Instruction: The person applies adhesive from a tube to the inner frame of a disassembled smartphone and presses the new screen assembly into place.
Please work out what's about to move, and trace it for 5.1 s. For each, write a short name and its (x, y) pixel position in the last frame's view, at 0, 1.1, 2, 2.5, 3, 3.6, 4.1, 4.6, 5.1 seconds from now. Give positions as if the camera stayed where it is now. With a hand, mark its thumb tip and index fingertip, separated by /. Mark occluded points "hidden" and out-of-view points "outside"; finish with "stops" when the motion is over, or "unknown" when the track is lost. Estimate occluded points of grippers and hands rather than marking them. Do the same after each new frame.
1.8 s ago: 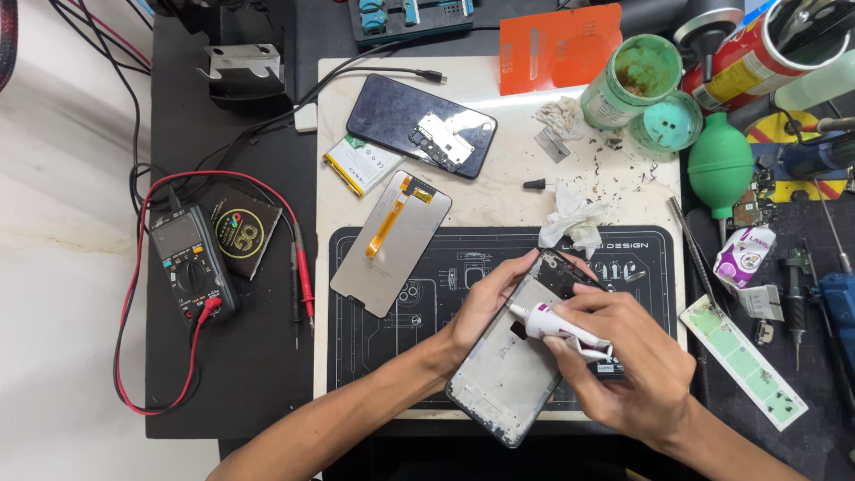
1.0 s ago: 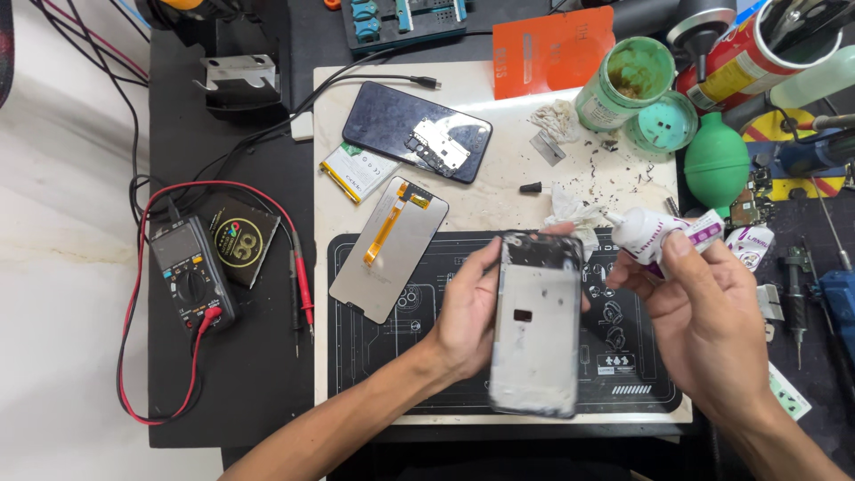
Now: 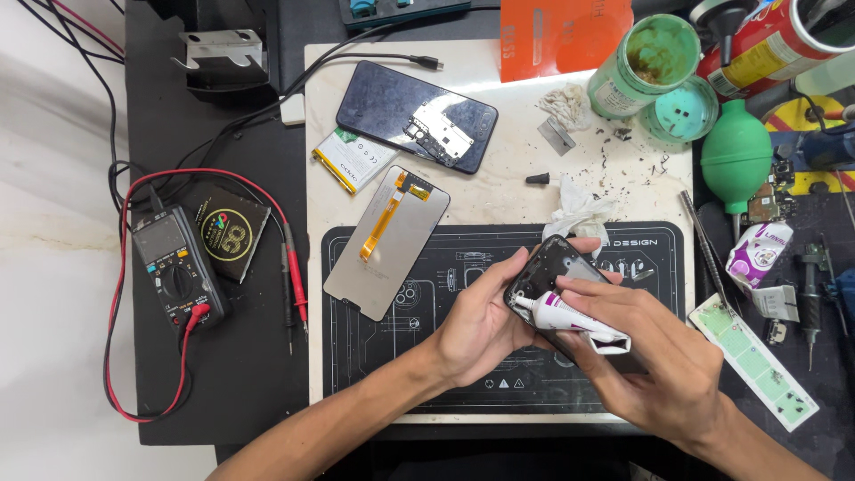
white and purple glue tube: (574, 321) (570, 321) (572, 323) (577, 318) (579, 316) (580, 317) (581, 314) (583, 312) (587, 309)
right hand: (564, 329)/(573, 294) (560, 327)/(572, 294) (562, 331)/(572, 298) (567, 326)/(578, 292) (567, 325)/(579, 289) (569, 325)/(580, 294) (571, 323)/(583, 292) (572, 322)/(583, 290) (578, 317)/(589, 283)

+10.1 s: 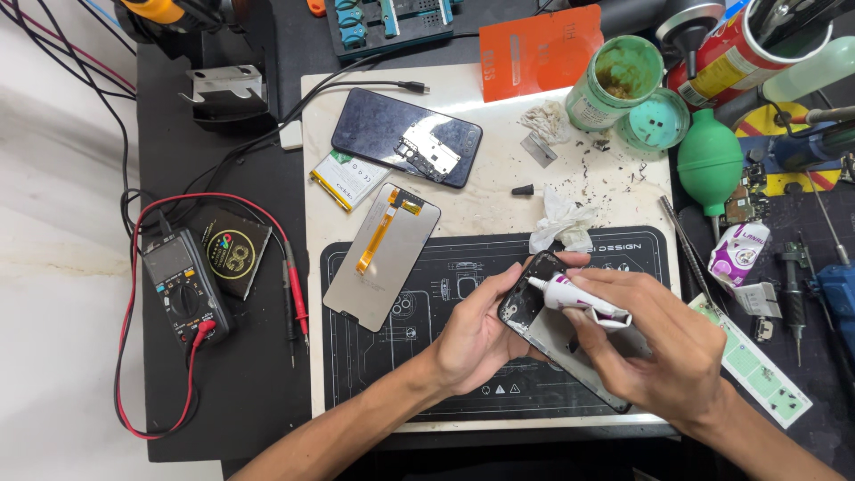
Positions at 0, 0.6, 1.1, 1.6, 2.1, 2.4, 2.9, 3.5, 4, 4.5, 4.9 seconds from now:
black and silver phone frame: (574, 331) (575, 332) (575, 332) (575, 332) (575, 333) (575, 332) (533, 242) (550, 286) (533, 288) (552, 335) (555, 346)
white and purple glue tube: (581, 301) (583, 295) (580, 298) (583, 295) (585, 292) (638, 262) (737, 204) (666, 229) (660, 297) (544, 351) (537, 358)
left hand: (514, 263)/(580, 258) (513, 263)/(579, 259) (511, 264)/(576, 258) (511, 264)/(577, 260) (511, 266)/(576, 260) (507, 266)/(571, 261) (412, 211)/(493, 198) (481, 224)/(559, 224) (503, 248)/(563, 271) (528, 280)/(582, 284) (532, 289)/(584, 293)
right hand: (572, 308)/(580, 278) (574, 304)/(582, 273) (571, 307)/(579, 274) (574, 302)/(581, 271) (576, 300)/(582, 269) (623, 269)/(632, 245) (749, 220)/(742, 180) (680, 233)/(648, 202) (639, 312)/(647, 267) (542, 363)/(538, 318) (537, 371)/(529, 326)

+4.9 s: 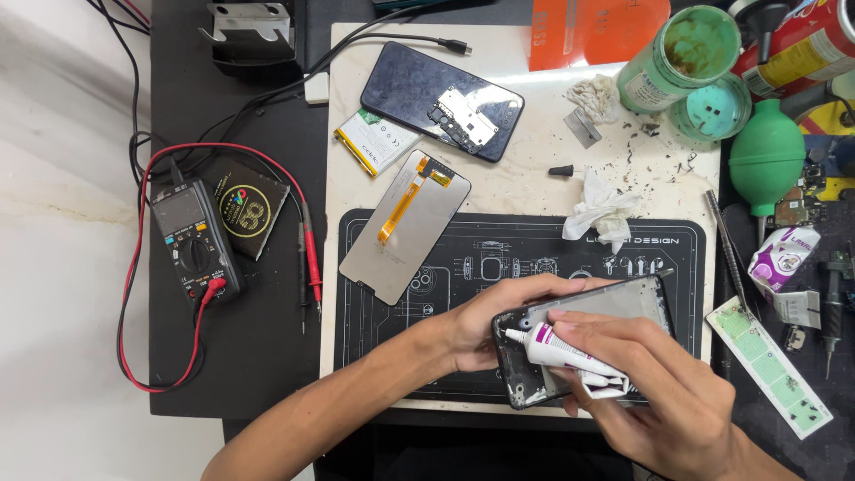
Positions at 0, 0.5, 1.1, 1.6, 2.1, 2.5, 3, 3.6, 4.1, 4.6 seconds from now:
right hand: (567, 369)/(567, 323) (564, 374)/(564, 328) (565, 376)/(564, 330) (566, 379)/(564, 331) (567, 379)/(565, 331) (568, 387)/(568, 338) (567, 385)/(567, 339) (563, 371)/(566, 327) stops

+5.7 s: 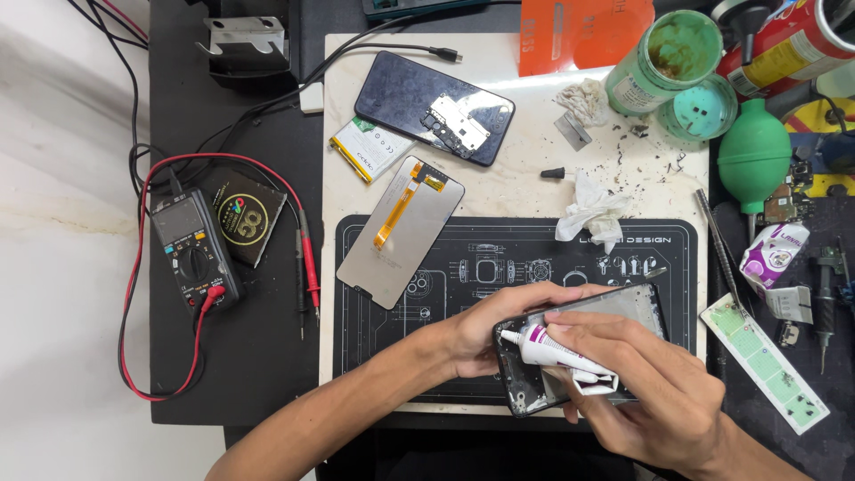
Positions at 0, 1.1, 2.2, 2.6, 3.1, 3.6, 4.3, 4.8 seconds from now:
black and silver phone frame: (581, 349) (582, 347) (569, 317) stops
left hand: (559, 288)/(611, 295) (562, 285)/(611, 295) (539, 263)/(585, 253) stops

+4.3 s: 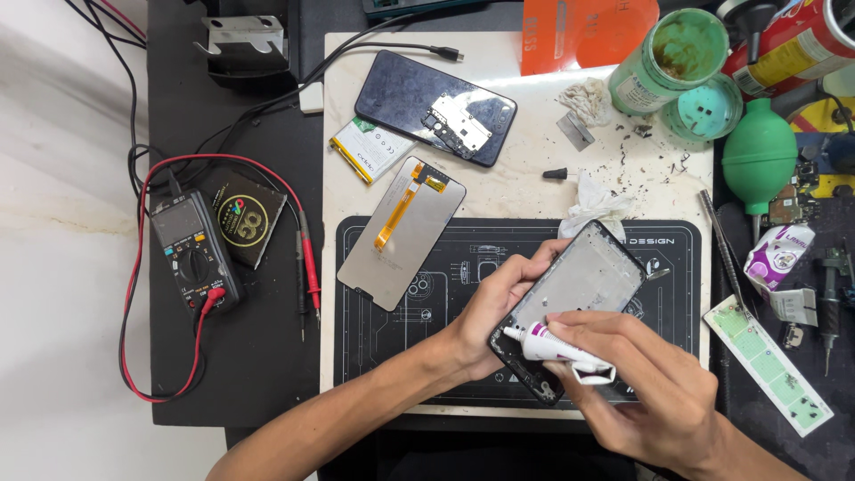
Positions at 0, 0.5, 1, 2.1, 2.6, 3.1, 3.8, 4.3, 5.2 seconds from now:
black and silver phone frame: (568, 311) (567, 312) (567, 309) (557, 332) (559, 333) (558, 334) (558, 334) (557, 335) (552, 324)
white and purple glue tube: (562, 351) (562, 354) (562, 352) (639, 267) (640, 264) (642, 264) (641, 266) (646, 265) (579, 348)
left hand: (539, 259)/(586, 248) (540, 261)/(587, 248) (536, 259)/(580, 246) (538, 257)/(598, 235) (539, 257)/(599, 239) (540, 258)/(600, 243) (541, 258)/(601, 245) (539, 260)/(599, 245) (535, 252)/(593, 232)
right hand: (553, 361)/(561, 322) (552, 363)/(557, 324) (552, 362)/(560, 323) (621, 281)/(648, 253) (624, 277)/(648, 251) (623, 277)/(647, 248) (625, 280)/(645, 251) (628, 277)/(649, 251) (574, 362)/(581, 323)

